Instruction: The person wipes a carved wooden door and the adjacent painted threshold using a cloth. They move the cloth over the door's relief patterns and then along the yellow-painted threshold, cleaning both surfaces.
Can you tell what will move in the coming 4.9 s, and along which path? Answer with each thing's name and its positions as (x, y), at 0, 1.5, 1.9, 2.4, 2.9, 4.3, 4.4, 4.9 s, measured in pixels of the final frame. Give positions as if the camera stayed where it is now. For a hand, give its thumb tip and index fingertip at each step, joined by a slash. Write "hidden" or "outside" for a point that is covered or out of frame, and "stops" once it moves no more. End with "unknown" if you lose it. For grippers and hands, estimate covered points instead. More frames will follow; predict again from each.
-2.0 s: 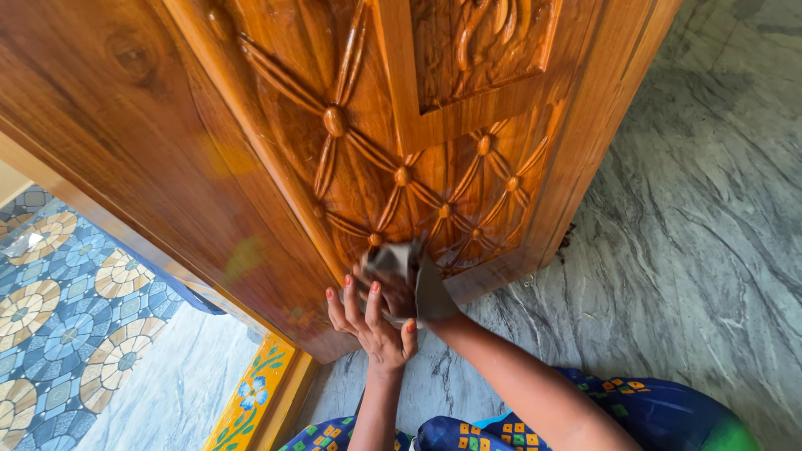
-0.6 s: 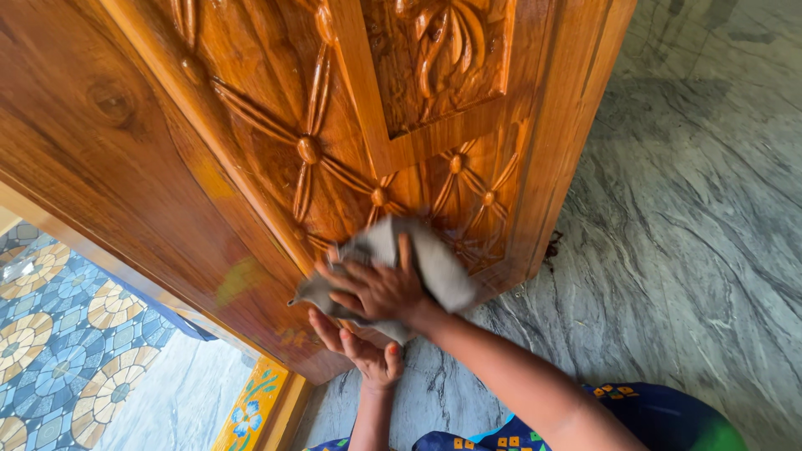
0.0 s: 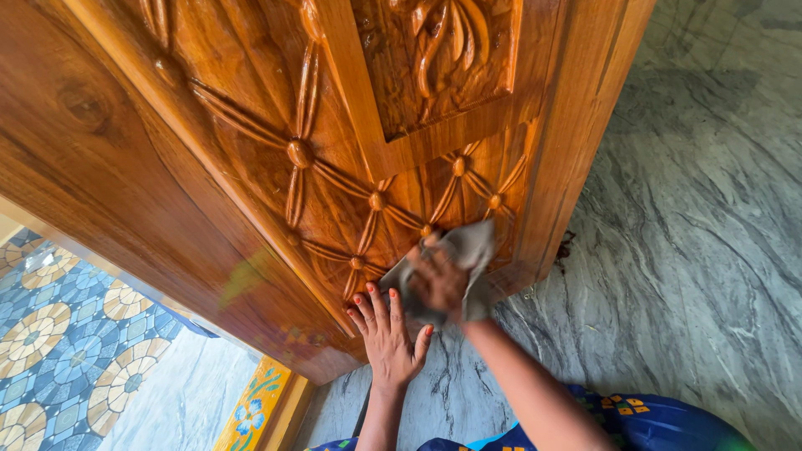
grey cloth: (445, 269) (531, 187) (389, 254) (561, 135) (534, 244) (457, 266) (484, 251) (488, 215)
right hand: (414, 280)/(417, 249) (498, 179)/(559, 146) (353, 296)/(350, 241) (535, 122)/(583, 76) (533, 233)/(571, 220) (436, 287)/(457, 243) (475, 274)/(497, 231) (511, 246)/(547, 214)

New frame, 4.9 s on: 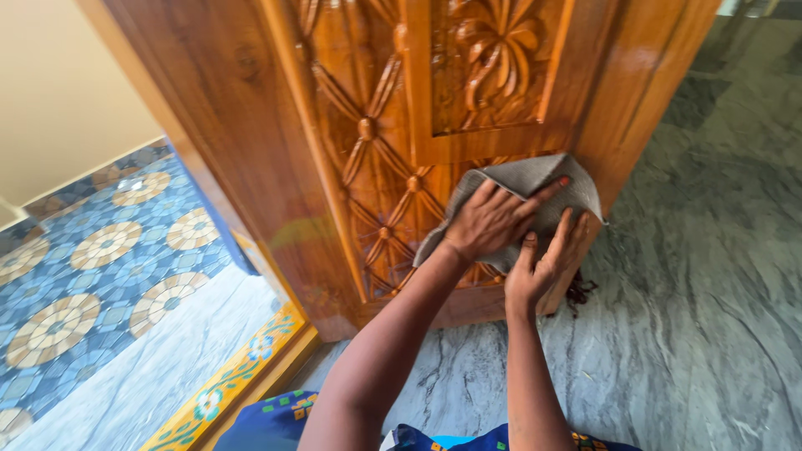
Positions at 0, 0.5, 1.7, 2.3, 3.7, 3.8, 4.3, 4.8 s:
grey cloth: (516, 203) (386, 227) (466, 189) (544, 218) (415, 235) (417, 242) (427, 290) (455, 299)
left hand: (532, 221)/(548, 186) (419, 223)/(398, 186) (497, 203)/(506, 155) (571, 239)/(598, 208) (398, 252)/(394, 223) (400, 262)/(394, 233) (416, 307)/(409, 288) (442, 320)/(447, 304)
right hand: (531, 232)/(569, 210) (489, 244)/(525, 215) (553, 245)/(576, 218) (559, 253)/(586, 235) (402, 257)/(416, 218) (404, 265)/(416, 228) (418, 304)/(422, 293) (446, 303)/(466, 284)

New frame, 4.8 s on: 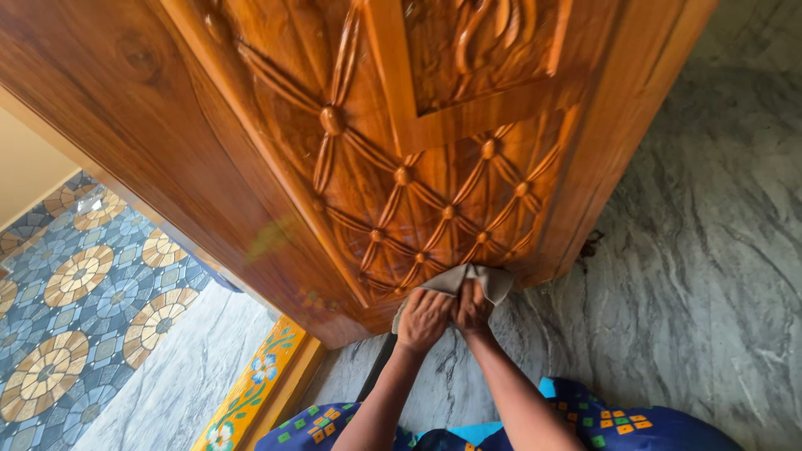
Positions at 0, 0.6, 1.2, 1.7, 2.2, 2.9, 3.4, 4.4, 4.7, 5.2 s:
grey cloth: (457, 286) (523, 187) (362, 220) (522, 134) (537, 249) (433, 174) (394, 239) (498, 191) (415, 182) (393, 206)
left hand: (446, 309)/(449, 292) (487, 226)/(495, 194) (353, 250)/(327, 219) (520, 174)/(532, 130) (547, 266)/(550, 246) (425, 208)/(428, 172) (392, 265)/(381, 242) (484, 231)/(499, 201) (403, 219)/(401, 185) (400, 234)/(382, 196)
right hand: (449, 291)/(468, 268) (504, 211)/(540, 169) (348, 248)/(336, 210) (540, 160)/(586, 109) (529, 243)/(598, 242) (432, 199)/(448, 149) (389, 260)/(388, 233) (507, 208)/(542, 173) (420, 205)/(444, 166) (405, 219)/(434, 175)

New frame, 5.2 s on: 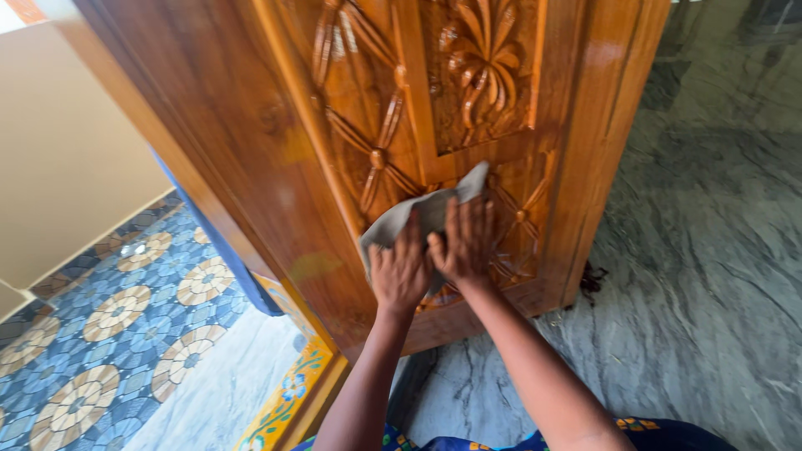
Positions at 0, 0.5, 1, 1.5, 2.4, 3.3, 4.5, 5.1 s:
grey cloth: (421, 222) (575, 173) (552, 280) (535, 182) (401, 260) (528, 287) (565, 201) (386, 250)
left hand: (428, 247)/(412, 214) (570, 212)/(584, 180) (560, 294)/(567, 275) (540, 216)/(543, 194) (415, 282)/(399, 262) (484, 333)/(481, 307) (427, 311)/(392, 288) (444, 321)/(413, 292)
right hand: (433, 232)/(454, 195) (600, 184)/(639, 157) (552, 267)/(585, 260) (557, 197)/(591, 170) (411, 281)/(415, 265) (514, 283)/(523, 272) (530, 211)/(536, 195) (364, 270)/(351, 235)

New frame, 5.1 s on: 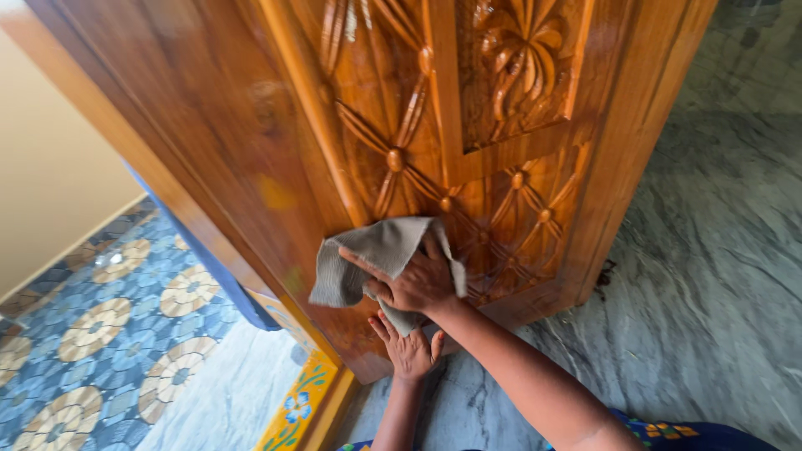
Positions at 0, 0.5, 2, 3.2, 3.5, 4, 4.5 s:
grey cloth: (386, 261) (608, 134) (480, 322) (433, 348) (373, 364) (297, 204) (344, 300)
left hand: (444, 331)/(410, 301) (468, 319)/(442, 286) (483, 325)/(448, 287) (478, 330)/(448, 293) (437, 365)/(410, 326) (365, 366)/(321, 341) (362, 364)/(317, 346)
right hand: (362, 283)/(347, 245) (569, 148)/(615, 109) (450, 324)/(439, 294) (414, 356)/(411, 321) (382, 391)/(367, 354) (272, 218)/(276, 168) (321, 331)/(302, 300)

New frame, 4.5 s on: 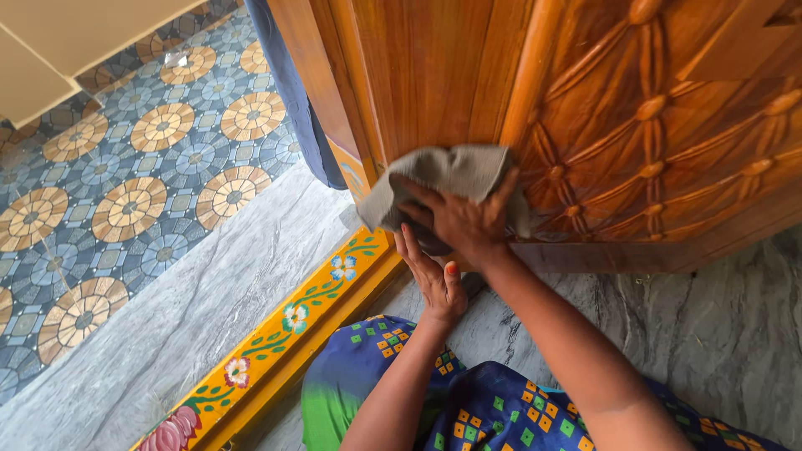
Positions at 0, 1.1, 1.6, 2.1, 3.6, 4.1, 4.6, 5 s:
grey cloth: (445, 188) (580, 258) (528, 251) (630, 258) (579, 262) (554, 261) (609, 259) (527, 254)
left hand: (452, 265)/(403, 228) (514, 269)/(487, 235) (520, 280)/(492, 239) (519, 278)/(489, 238) (521, 280)/(487, 239) (521, 279)/(488, 239) (523, 278)/(489, 239) (526, 278)/(499, 239)
right hand: (407, 212)/(402, 173) (614, 248)/(619, 231) (556, 246)/(533, 224) (639, 243)/(628, 224) (575, 249)/(558, 230) (580, 246)/(560, 227) (597, 240)/(582, 221) (532, 248)/(507, 230)

